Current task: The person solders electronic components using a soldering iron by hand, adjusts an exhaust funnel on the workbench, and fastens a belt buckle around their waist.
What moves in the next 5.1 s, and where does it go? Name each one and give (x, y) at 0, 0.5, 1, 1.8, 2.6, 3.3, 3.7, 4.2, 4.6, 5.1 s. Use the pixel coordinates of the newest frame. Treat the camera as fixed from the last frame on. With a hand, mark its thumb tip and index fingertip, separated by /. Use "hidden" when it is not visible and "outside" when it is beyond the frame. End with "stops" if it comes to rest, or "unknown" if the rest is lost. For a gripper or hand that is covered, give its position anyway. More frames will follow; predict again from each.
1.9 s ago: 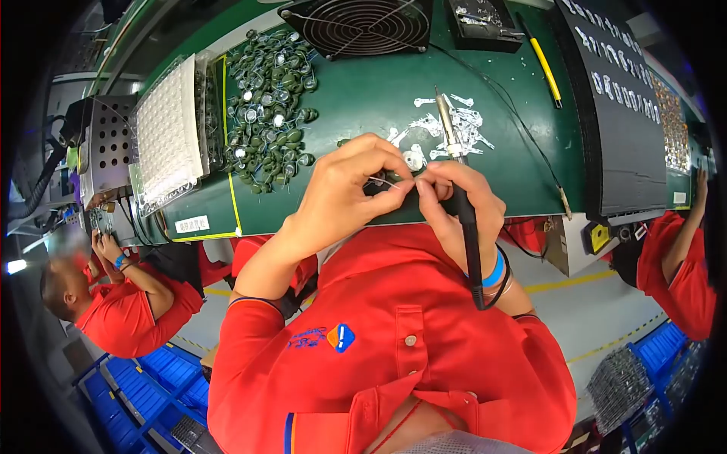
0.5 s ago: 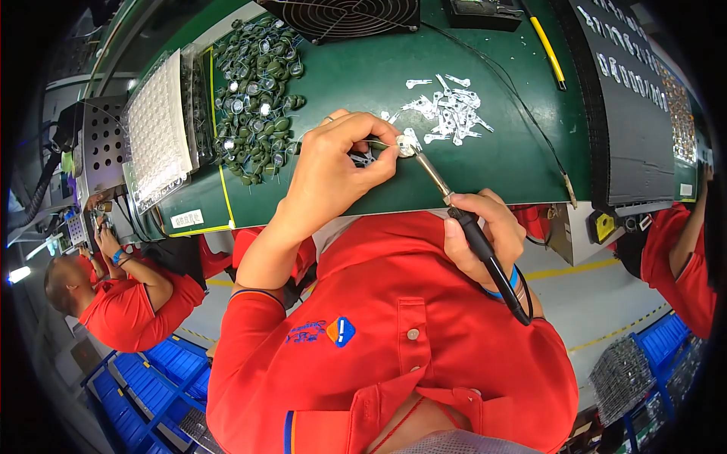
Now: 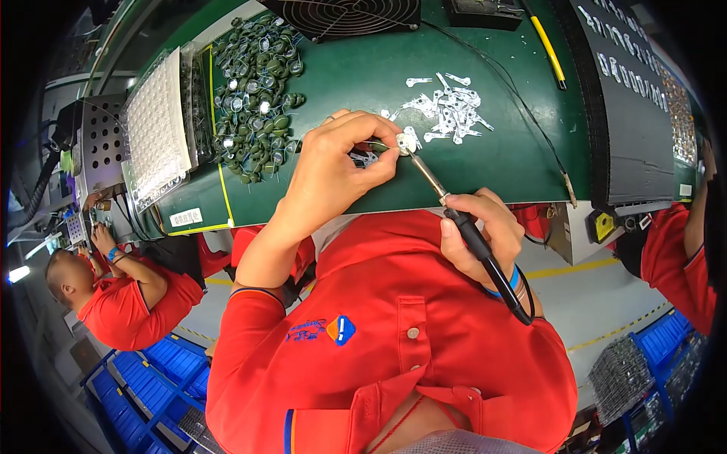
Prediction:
soldering iron with black handle: (463, 224) (467, 223) (460, 222) (452, 170) (442, 168) (445, 178) (538, 107) (461, 229) (458, 230) (465, 219)
thin solder wire: (377, 143) (377, 143) (377, 143) hidden (317, 144) (324, 137) (377, 141) (392, 146) (397, 146) (285, 123)
small green wired component: (376, 146) (376, 145) (375, 145) (341, 168) hidden hidden hidden hidden hidden hidden
small white circuit board: (410, 137) (410, 137) (410, 137) (368, 156) (367, 160) (367, 160) hidden hidden hidden hidden
left hand: (387, 150)/(388, 144) (389, 150)/(387, 142) (388, 150)/(386, 144) (356, 163)/(357, 154) (340, 143)/(331, 126) (335, 140)/(326, 124) (374, 144)/(370, 136) (391, 152)/(390, 144) (401, 151)/(399, 140) (294, 111)/(286, 88)
right hand: (445, 217)/(454, 195) (447, 217)/(456, 195) (444, 219)/(451, 195) (440, 150)/(428, 126) (422, 151)/(412, 125) (433, 158)/(418, 138) (498, 78)/(499, 55) (442, 214)/(457, 201) (439, 215)/(455, 200) (446, 215)/(461, 193)

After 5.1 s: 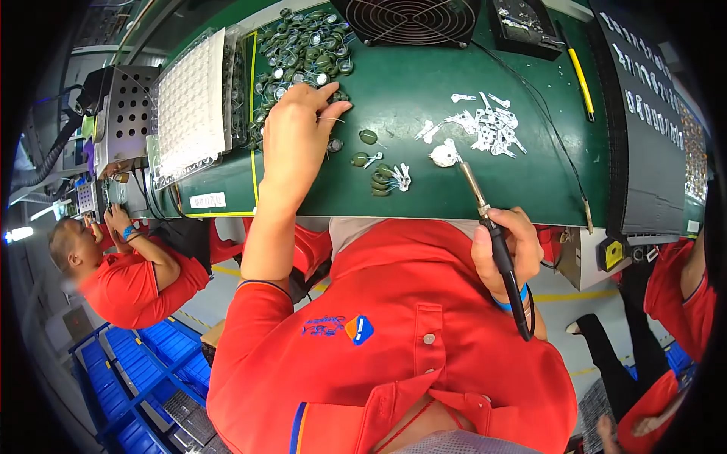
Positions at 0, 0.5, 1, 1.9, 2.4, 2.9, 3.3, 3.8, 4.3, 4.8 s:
soldering iron with black handle: (495, 233) (496, 210) (508, 207) (518, 197) (509, 219) (493, 238) (493, 238) (495, 239) (508, 236) (474, 192)
thin solder wire: (329, 119) (383, 199) (418, 215) (428, 212) (418, 180) (429, 152) (429, 151) (432, 154) (431, 152) (404, 162)
small green wired component: (338, 98) (417, 166) (452, 196) (457, 193) (429, 165) (428, 152) (429, 152) (431, 155) (428, 156) (395, 164)
small white circuit board: (451, 150) (451, 150) (451, 150) (451, 150) (451, 150) (451, 150) (451, 150) (451, 150) (451, 151) (423, 156)
left hand: (339, 109)/(334, 85) (409, 169)/(418, 138) (448, 213)/(464, 184) (453, 209)/(469, 179) (438, 180)/(443, 167) (437, 160)/(438, 150) (436, 160)/(439, 150) (434, 162)/(440, 154) (434, 161)/(438, 154) (414, 168)/(415, 157)
right hand: (478, 227)/(495, 209) (459, 210)/(478, 173) (463, 203)/(486, 166) (472, 199)/(503, 156) (474, 208)/(494, 181) (476, 229)/(495, 209) (477, 229)/(496, 210) (478, 232)/(496, 211) (487, 229)/(502, 209) (468, 182)/(455, 152)

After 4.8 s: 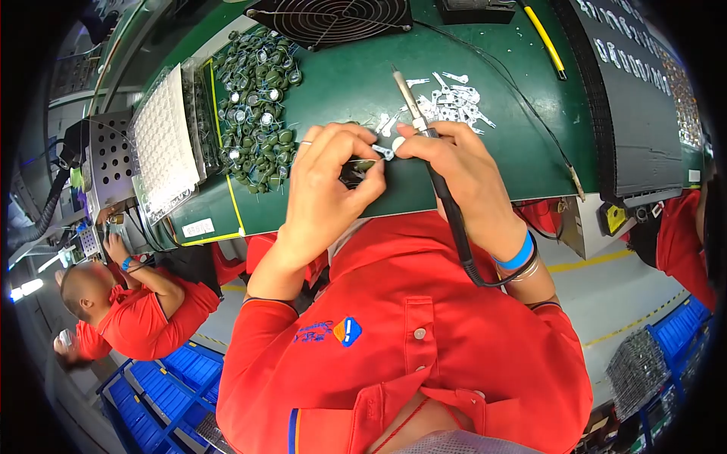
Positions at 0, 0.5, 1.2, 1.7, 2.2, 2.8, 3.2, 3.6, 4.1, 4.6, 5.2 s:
soldering iron with black handle: (440, 179) (496, 156) (465, 158) (484, 163) (485, 225) (465, 229) (463, 230) (470, 222) (485, 209) (472, 186) (478, 187)
thin solder wire: (363, 161) (368, 126) hidden hidden hidden hidden hidden (325, 146) (358, 180) (393, 216) (387, 206)
small green wired component: (344, 127) (344, 127) (344, 127) (344, 127) (344, 127) (344, 127) (344, 127) (344, 127) (374, 159) (405, 195) (401, 187)
small white circuit board: (383, 151) (369, 162) stops
left hand: (375, 166)/(372, 154) (376, 131)/(377, 112) (406, 120)/(400, 113) (386, 145)/(401, 125) (387, 166)/(385, 150) (395, 157)/(390, 150) (398, 158)/(393, 151) (341, 132)/(339, 114) (352, 147)/(355, 127) (414, 206)/(418, 178) (411, 199)/(412, 177)
right hand: (433, 170)/(409, 142) (473, 142)/(465, 119) (445, 142)/(437, 118) (460, 138)/(459, 116) (458, 207)/(465, 179) (447, 220)/(454, 203) (445, 221)/(454, 204) (449, 220)/(464, 194) (444, 211)/(458, 176) (428, 198)/(443, 153) (430, 186)/(450, 148)

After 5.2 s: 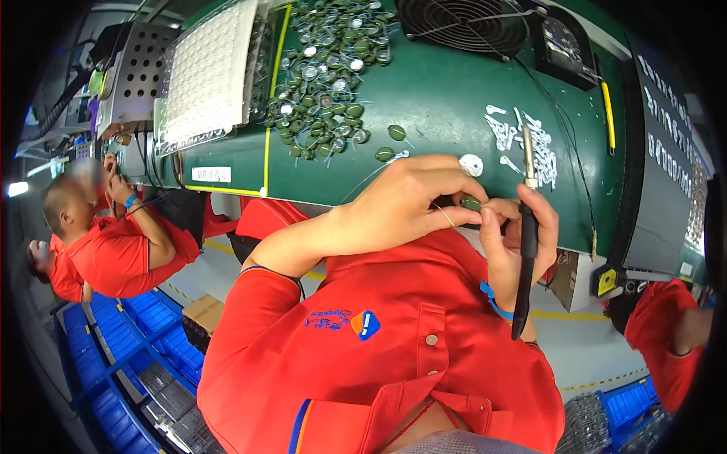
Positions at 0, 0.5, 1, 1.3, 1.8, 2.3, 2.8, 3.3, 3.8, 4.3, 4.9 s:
soldering iron with black handle: (529, 225) (518, 252) (510, 254) (516, 255) (511, 256) (513, 255) (542, 217) (542, 212) (500, 198) (591, 174) (561, 210)
thin solder wire: (445, 215) (449, 161) (453, 160) (453, 160) (454, 163) (455, 166) (447, 170) (422, 161) (393, 124) (454, 163) hidden
small green wired component: (470, 203) (454, 161) (453, 158) (453, 159) (453, 161) (453, 163) (449, 165) (408, 168) hidden hidden hidden
small white circuit board: (471, 165) (471, 165) (471, 165) (471, 165) (471, 165) (471, 165) (469, 165) (429, 192) (430, 189) hidden hidden
left hand: (469, 216)/(478, 197) (461, 166)/(466, 158) (462, 167)/(467, 158) (462, 167)/(466, 158) (461, 169)/(465, 162) (462, 169)/(466, 162) (459, 175)/(462, 165) (428, 174)/(437, 151) (400, 136)/(398, 114) (430, 158)/(438, 142) outside
right hand: (486, 209)/(518, 183) (491, 239)/(509, 218) (487, 243)/(507, 227) (491, 244)/(514, 228) (489, 244)/(510, 229) (493, 245)/(514, 228) (515, 184)/(530, 166) (513, 181)/(530, 163) (488, 181)/(482, 164) (567, 130)/(572, 106) (545, 176)/(550, 149)

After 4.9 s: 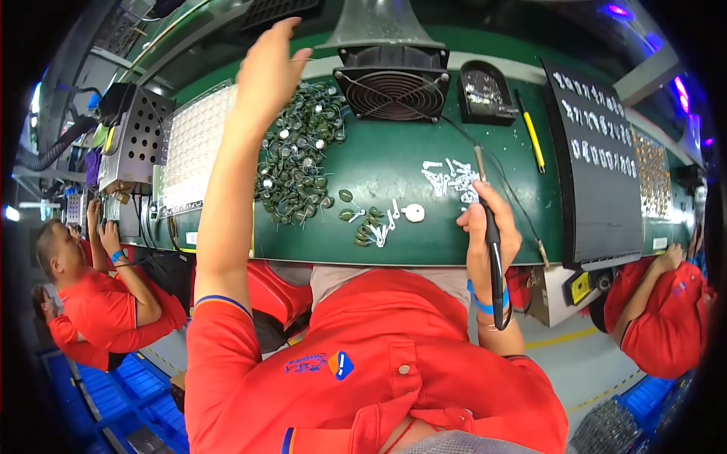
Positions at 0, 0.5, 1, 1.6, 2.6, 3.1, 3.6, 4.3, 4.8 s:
soldering iron with black handle: (490, 227) (492, 237) (489, 240) (489, 235) (591, 345) (601, 293) (610, 288) hidden hidden
translucent exhaust funnel: (378, 27) (388, 3) (382, 13) (384, 9) (368, 1) (359, 2) (368, 3) (392, 8) (399, 11)
left hand: (301, 45)/(295, 18) (323, 34)/(319, 28) (321, 56)/(318, 48) (317, 55)/(318, 49) (318, 49)/(317, 32) (298, 52)/(308, 32) (308, 32)/(315, 24) (380, 4)/(350, 30) (391, 8)/(368, 17)
right hand: (473, 205)/(474, 183) (470, 212)/(474, 193) (470, 214)/(472, 195) (474, 212)/(472, 188) (605, 327)/(600, 331) (605, 280)/(604, 291) (576, 287)/(576, 290) outside outside

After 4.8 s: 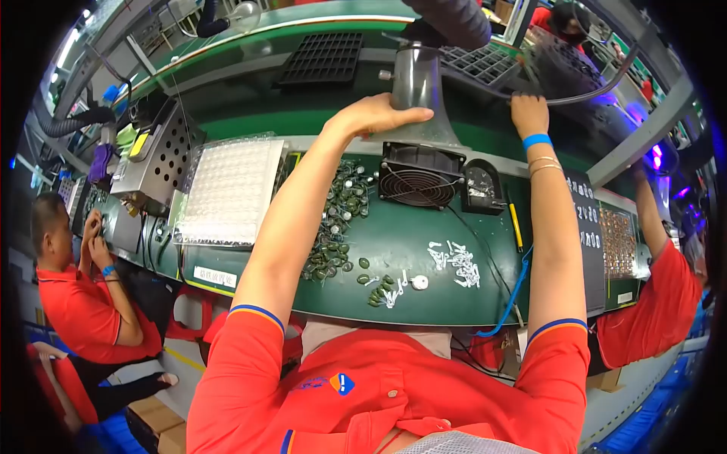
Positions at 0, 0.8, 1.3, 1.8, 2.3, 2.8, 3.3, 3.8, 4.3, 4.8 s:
translucent exhaust funnel: (420, 102) (437, 97) (417, 97) (414, 115) stops
black waist bag with buckle strap: (213, 373) (213, 373) (213, 373) (213, 373) (238, 369) (243, 372) (242, 374) (250, 384) (252, 389) (247, 401)
left hand: (431, 115)/(403, 111) (425, 96)/(390, 121) (373, 56)/(365, 81) (106, 312)/(131, 303) (189, 329)/(186, 341) (202, 332)/(201, 338) (200, 333)/(201, 337) (206, 345)/(205, 353) (262, 404)/(265, 409) (282, 418)/(287, 426)
right hand: (511, 102)/(515, 98) (513, 90)/(518, 82) (510, 88)/(508, 71) (411, 441)/(411, 396) (346, 387)/(343, 377) (342, 363)/(340, 360) (422, 356)/(420, 366) (383, 360)/(380, 368) (322, 272)/(322, 282) (300, 241)/(302, 251)

